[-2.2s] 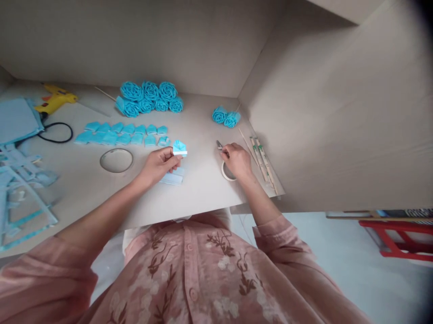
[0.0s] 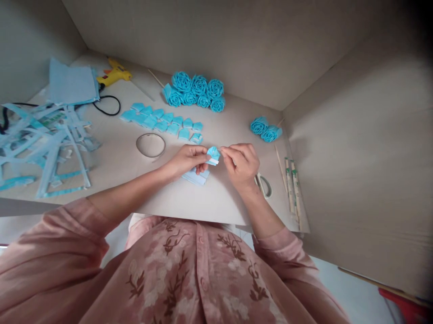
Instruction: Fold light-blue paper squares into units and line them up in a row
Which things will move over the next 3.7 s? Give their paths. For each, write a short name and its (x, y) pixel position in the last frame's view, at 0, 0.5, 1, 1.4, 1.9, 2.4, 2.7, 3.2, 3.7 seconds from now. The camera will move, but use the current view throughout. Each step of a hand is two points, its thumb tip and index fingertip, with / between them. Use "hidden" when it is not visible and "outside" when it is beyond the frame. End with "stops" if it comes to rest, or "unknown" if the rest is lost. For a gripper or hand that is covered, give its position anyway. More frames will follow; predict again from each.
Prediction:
folded light-blue paper unit: (213, 156) (212, 154) (209, 151) (212, 153) (215, 154) (217, 156) (215, 151) (214, 152) (224, 148)
left hand: (213, 158)/(207, 164) (211, 155)/(208, 160) (210, 152)/(208, 156) (213, 153)/(210, 156) (213, 161)/(205, 164) (214, 159)/(208, 163) (212, 155)/(205, 161) (213, 155)/(207, 158) (206, 140)/(206, 145)
right hand: (224, 152)/(218, 150) (219, 154)/(213, 153) (216, 157)/(210, 149) (214, 155)/(214, 138) (212, 155)/(211, 141) (221, 148)/(220, 140) (225, 145)/(220, 139) (221, 148)/(218, 139) (223, 150)/(225, 148)

